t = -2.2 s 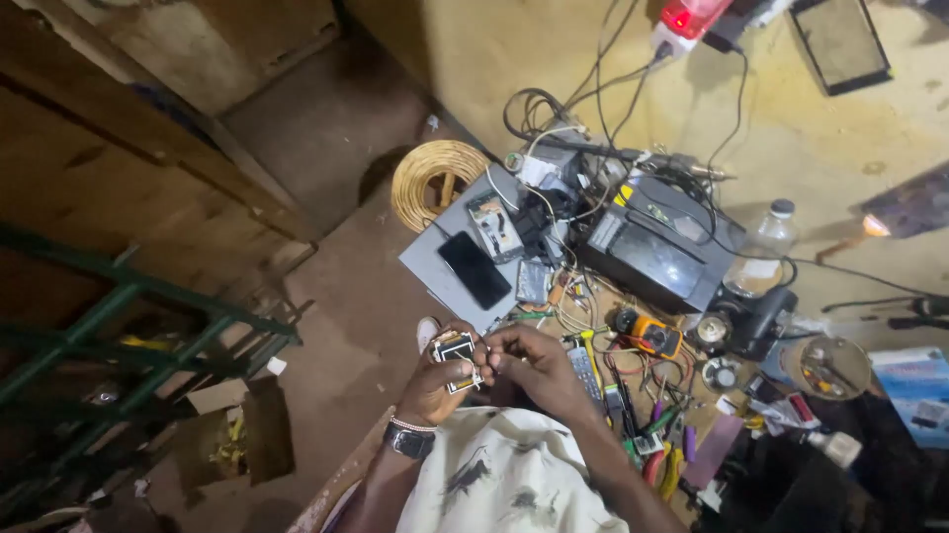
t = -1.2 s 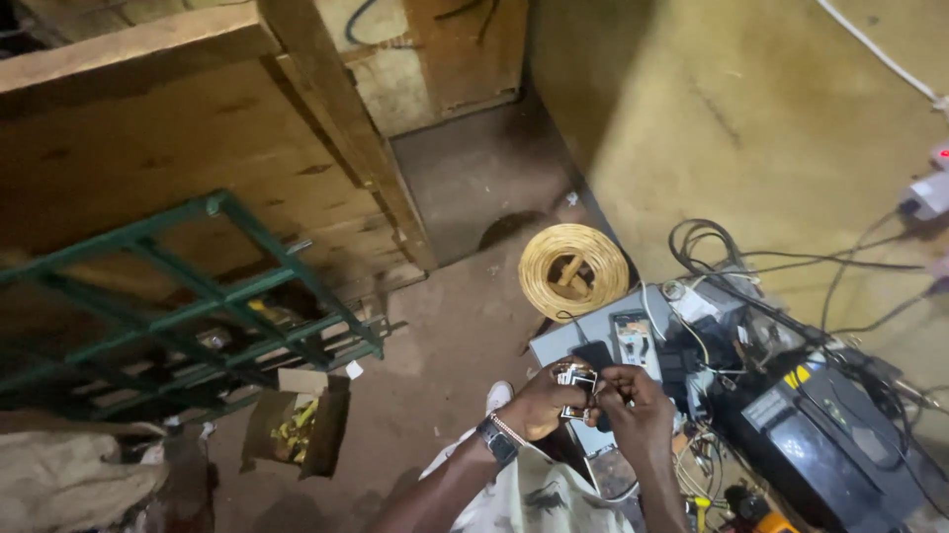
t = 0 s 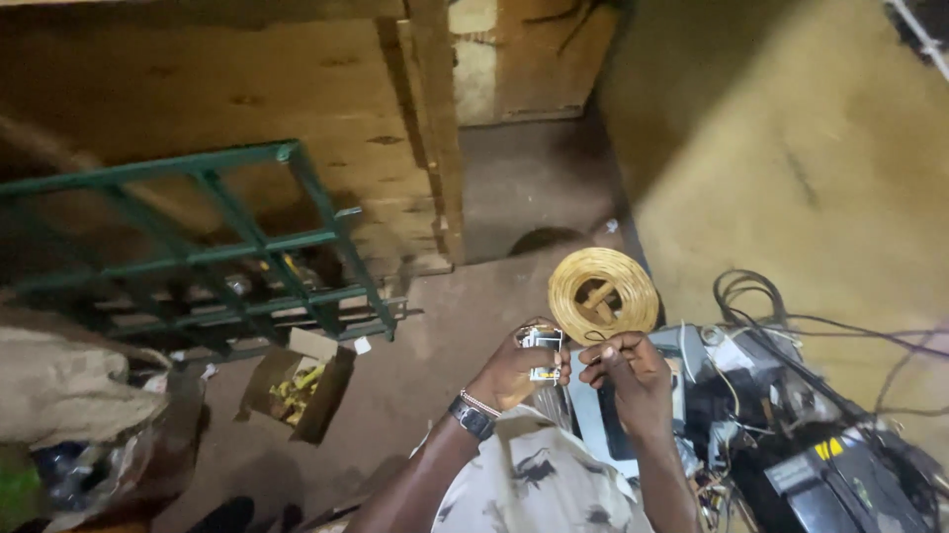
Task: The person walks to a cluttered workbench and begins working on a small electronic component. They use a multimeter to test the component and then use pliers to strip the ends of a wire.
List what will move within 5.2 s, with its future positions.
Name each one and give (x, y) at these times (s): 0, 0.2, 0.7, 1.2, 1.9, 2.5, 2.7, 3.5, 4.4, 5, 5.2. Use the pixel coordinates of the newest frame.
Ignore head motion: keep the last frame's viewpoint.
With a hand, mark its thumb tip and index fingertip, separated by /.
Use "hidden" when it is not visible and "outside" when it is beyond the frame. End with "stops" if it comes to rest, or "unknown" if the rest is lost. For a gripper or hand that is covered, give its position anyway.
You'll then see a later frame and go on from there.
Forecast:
small black-and-white electronic component: (543, 354) (557, 370) (525, 382) (387, 286) (329, 298) (340, 292) (310, 325) (197, 489) (155, 531) (63, 429) (29, 431)
short thin black wire: (593, 348) (615, 366) (605, 366) (453, 260) (357, 262) (355, 272) (322, 300) hidden hidden hidden hidden
left hand: (565, 357)/(557, 338) (578, 381)/(575, 360) (544, 390)/(543, 366) (404, 286)/(398, 266) (331, 281)/(323, 278) (338, 280)/(329, 280) (307, 310)/(296, 314) (197, 472)/(190, 471) (148, 519)/(135, 504) (58, 420)/(45, 418) (19, 423)/(15, 418)
right hand: (607, 347)/(608, 351) (627, 366)/(620, 366) (610, 363)/(597, 367) (459, 245)/(455, 248) (358, 250)/(363, 259) (364, 275)/(373, 266) (326, 303)/(320, 303) (239, 468)/(231, 471) (158, 528)/outside (80, 422)/(85, 433) (53, 423)/(58, 433)

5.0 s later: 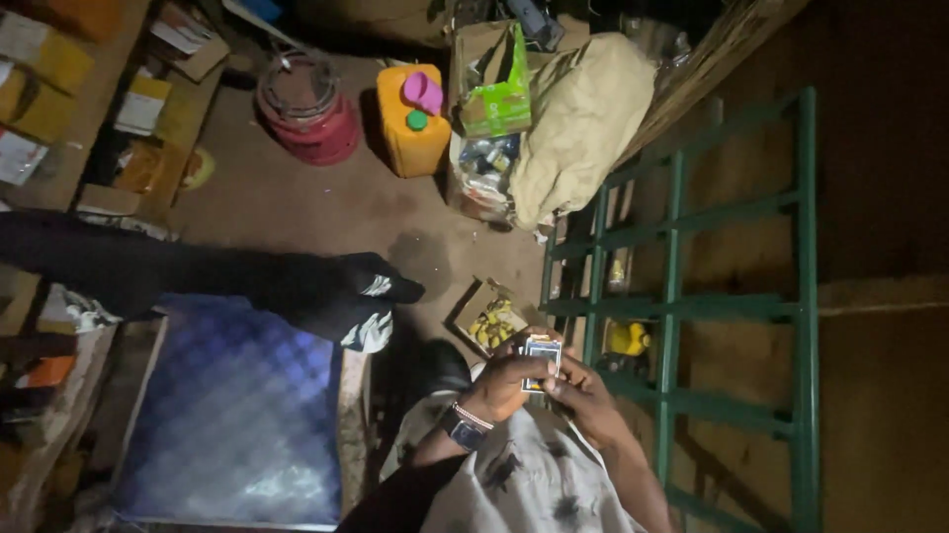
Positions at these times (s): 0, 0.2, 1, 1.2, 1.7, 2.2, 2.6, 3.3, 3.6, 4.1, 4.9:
small black-and-white electronic component: (541, 363) (547, 341) (476, 90) (460, 72) (469, 54) (473, 58) (481, 70) (470, 64) (439, 14) outside (347, 43)
left hand: (552, 367)/(558, 341) (561, 333)/(566, 314) (467, 9)/(477, 13) outside (471, 2)/outside outside outside outside outside outside outside
right hand: (544, 382)/(530, 358) (551, 348)/(538, 326) (469, 62)/(468, 66) outside/(446, 7) outside outside outside outside outside outside outside

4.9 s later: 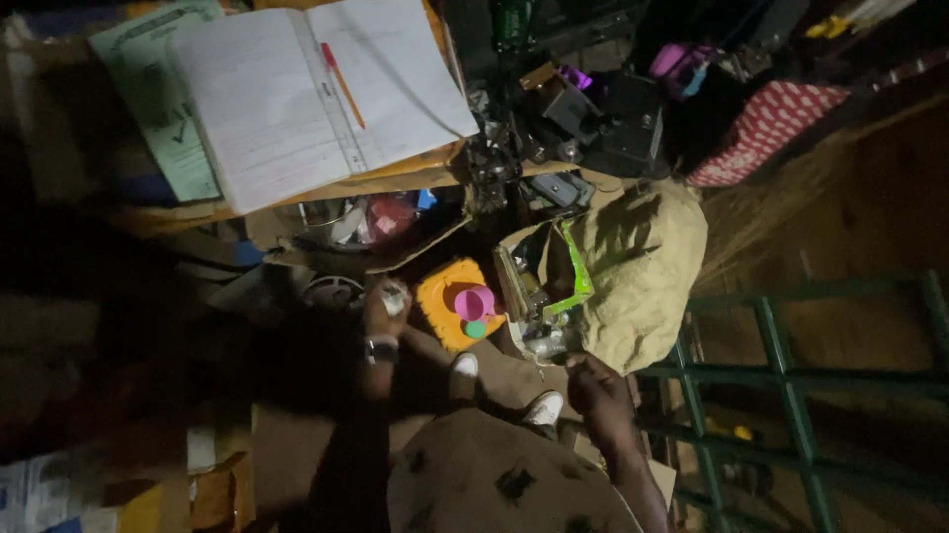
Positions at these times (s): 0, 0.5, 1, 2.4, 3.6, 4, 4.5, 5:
small black-and-white electronic component: (393, 301) (385, 229) stops
short thin black wire: hidden hidden hidden (616, 372) (792, 454) (759, 402) (676, 359) (651, 346)
left hand: (389, 281)/(388, 286) (338, 243)/(361, 252) (439, 328)/(446, 317) (618, 377)/(606, 377) (818, 457)/(793, 451) (776, 409)/(759, 406) (682, 360)/(675, 360) (650, 345)/(642, 342)
right hand: (577, 371)/(567, 375) (603, 377)/(587, 380) (552, 386)/(547, 364) (619, 378)/(614, 372) (784, 448)/(767, 462) (749, 407)/(746, 408) (675, 361)/(671, 351) (659, 348)/(649, 351)

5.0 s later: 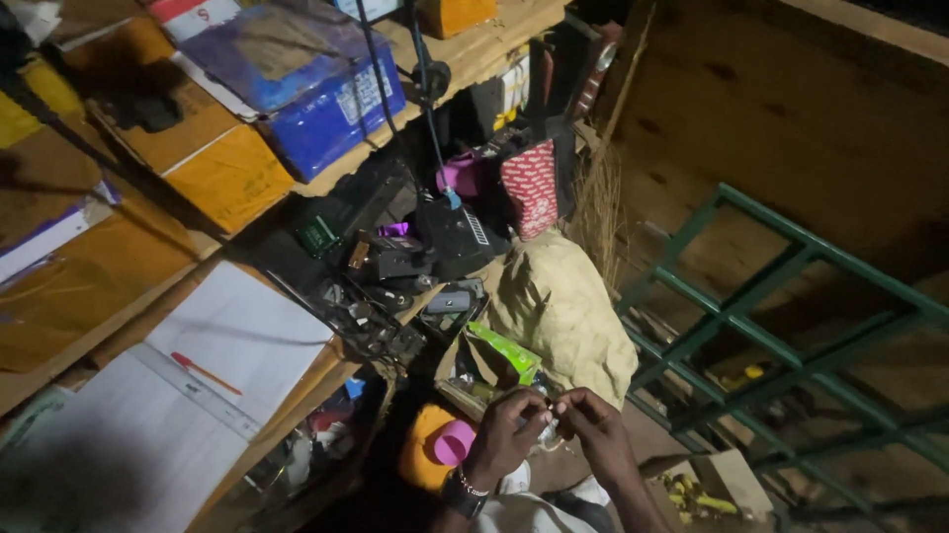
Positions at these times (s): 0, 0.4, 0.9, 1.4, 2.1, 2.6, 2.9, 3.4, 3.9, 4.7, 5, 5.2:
short thin black wire: (553, 409) (593, 432) (699, 528) outside outside outside outside outside outside outside outside outside
left hand: (547, 411)/(543, 412) (591, 435)/(590, 438) outside outside outside outside outside outside outside outside outside outside
right hand: (561, 404)/(558, 411) (602, 427)/(596, 439) (706, 530)/(703, 531) outside outside outside outside outside outside outside outside outside

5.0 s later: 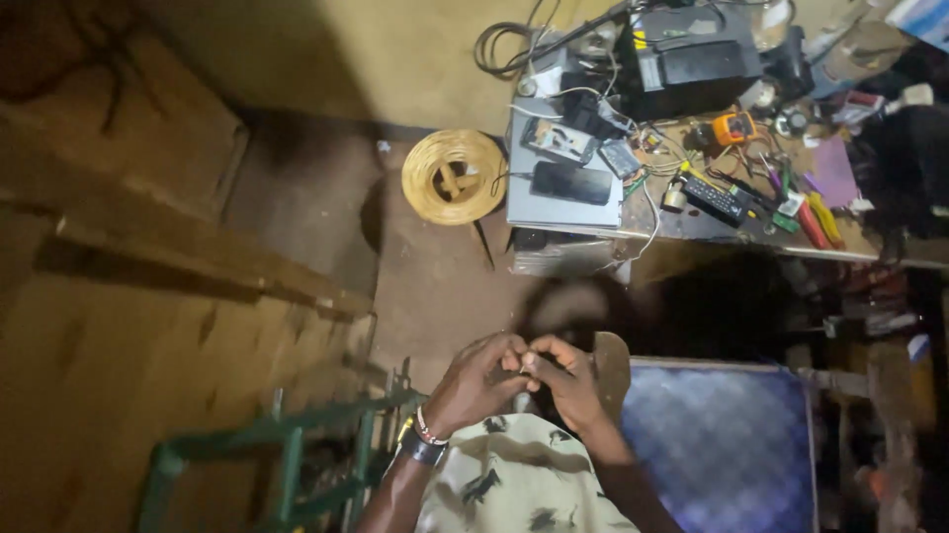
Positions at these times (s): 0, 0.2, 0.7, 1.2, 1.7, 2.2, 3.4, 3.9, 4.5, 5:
short thin black wire: (523, 364) (494, 338) (469, 307) (476, 278) (553, 253) (603, 242) (586, 222) (531, 186) (511, 172) (570, 160)
left hand: (527, 384)/(525, 350) (495, 356)/(492, 330) (467, 309)/(463, 302) (470, 279)/(463, 275) (548, 256)/(536, 254) (600, 246)/(593, 244) (589, 215)/(583, 214) (535, 181)/(528, 188) (513, 170)/(506, 179) (566, 161)/(560, 168)
right hand: (526, 356)/(528, 355) (498, 331)/(499, 333) (476, 299)/(471, 315) (482, 272)/(477, 285) (558, 247)/(552, 263) (604, 239)/(600, 252) (587, 222)/(585, 230) (532, 182)/(527, 202) (516, 168)/(511, 184) (577, 149)/(572, 167)

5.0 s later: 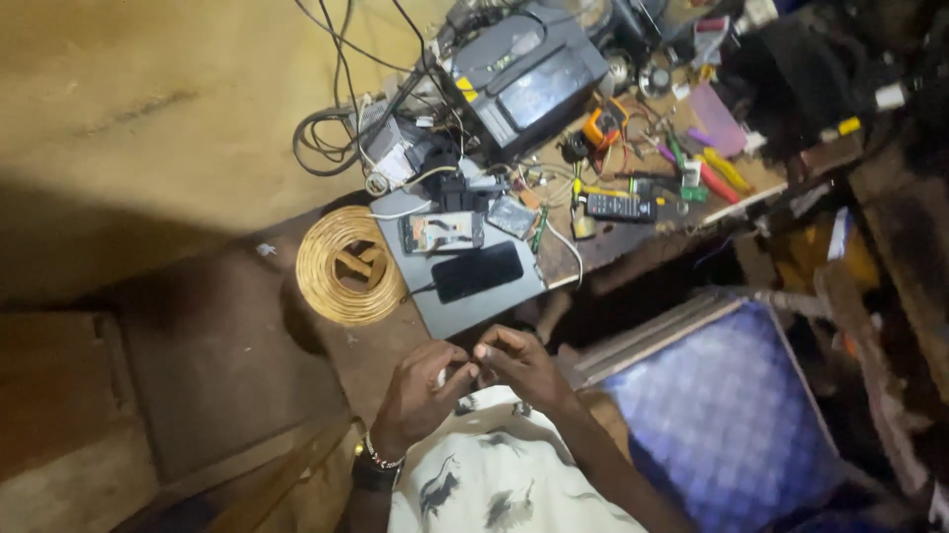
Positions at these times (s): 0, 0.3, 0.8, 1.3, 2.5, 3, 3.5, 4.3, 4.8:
short thin black wire: (476, 360) (536, 280) (588, 232) (574, 235) (580, 222) (705, 189) (746, 182) (740, 131) (719, 112)
left hand: (472, 367)/(469, 366) (537, 279)/(533, 283) (588, 229)/(584, 226) (571, 233)/(569, 234) (576, 216)/(570, 222) (710, 180)/(709, 182) (759, 174)/(757, 174) (679, 188)/(671, 213) (653, 193)/(656, 225)
right hand: (477, 351)/(482, 364) (537, 281)/(532, 286) (594, 243)/(590, 242) (577, 238)/(578, 249) (589, 229)/(588, 232) (705, 197)/(701, 196) (743, 188)/(732, 190) (747, 127)/(739, 126) (726, 105)/(719, 110)

